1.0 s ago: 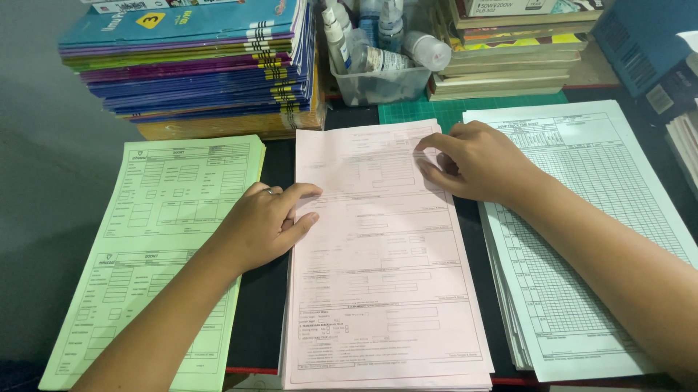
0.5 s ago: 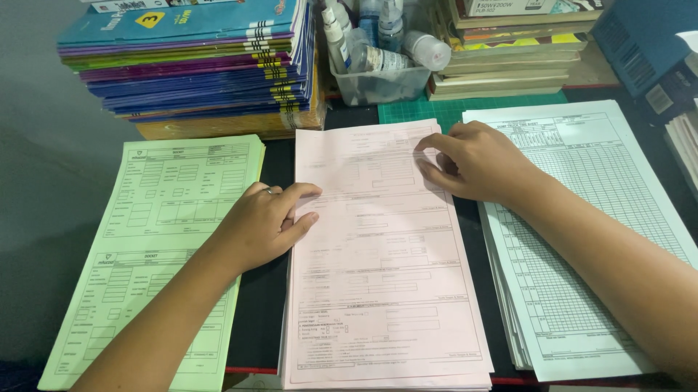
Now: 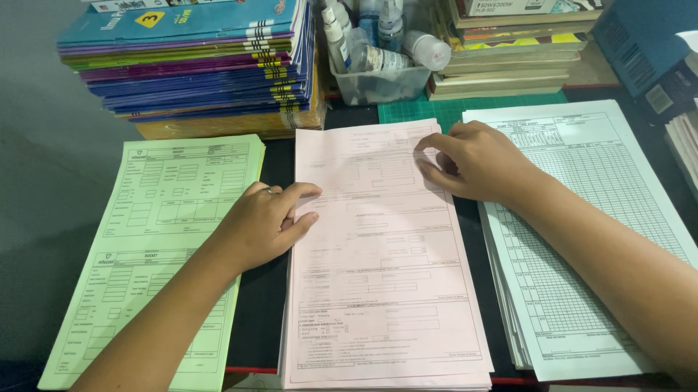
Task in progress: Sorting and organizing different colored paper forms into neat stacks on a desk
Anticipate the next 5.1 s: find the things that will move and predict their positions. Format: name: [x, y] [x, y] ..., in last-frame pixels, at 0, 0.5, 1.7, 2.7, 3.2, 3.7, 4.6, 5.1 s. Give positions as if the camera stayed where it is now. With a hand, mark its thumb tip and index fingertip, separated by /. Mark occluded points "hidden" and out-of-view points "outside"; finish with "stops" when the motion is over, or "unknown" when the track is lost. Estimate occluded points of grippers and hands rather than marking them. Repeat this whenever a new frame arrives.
left hand: [313, 215]/[317, 193] [312, 216]/[318, 192] [313, 217]/[318, 194] [312, 217]/[317, 195] [312, 216]/[317, 194] [312, 216]/[317, 194] [306, 212]/[313, 182] [302, 207]/[308, 176]
right hand: [424, 165]/[421, 152] [425, 166]/[422, 153] [428, 157]/[427, 149] [427, 158]/[427, 149] [427, 158]/[425, 148] [431, 151]/[431, 141] [434, 149]/[434, 135] [445, 129]/[449, 126]

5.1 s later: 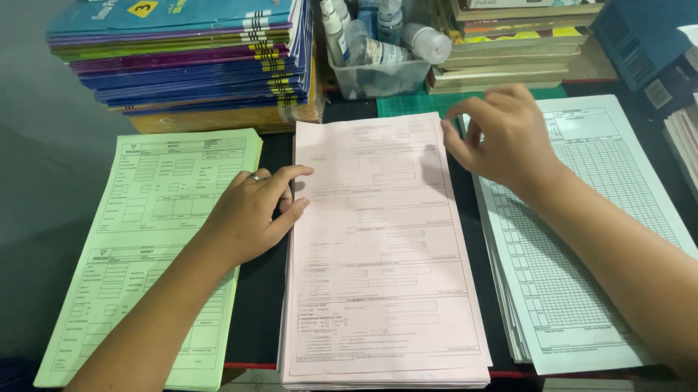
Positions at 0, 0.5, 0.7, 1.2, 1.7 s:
pink paper form: [381, 237] [381, 237] [381, 237] [390, 232] [399, 227]
left hand: [301, 205]/[307, 173] [302, 256]/[295, 209] outside/[373, 295] [366, 333]/[372, 313] [373, 365]/[365, 318]
right hand: [446, 126]/[450, 123] [452, 234]/[453, 194] [454, 284]/[451, 223] [489, 361]/[474, 302] [536, 345]/[540, 278]

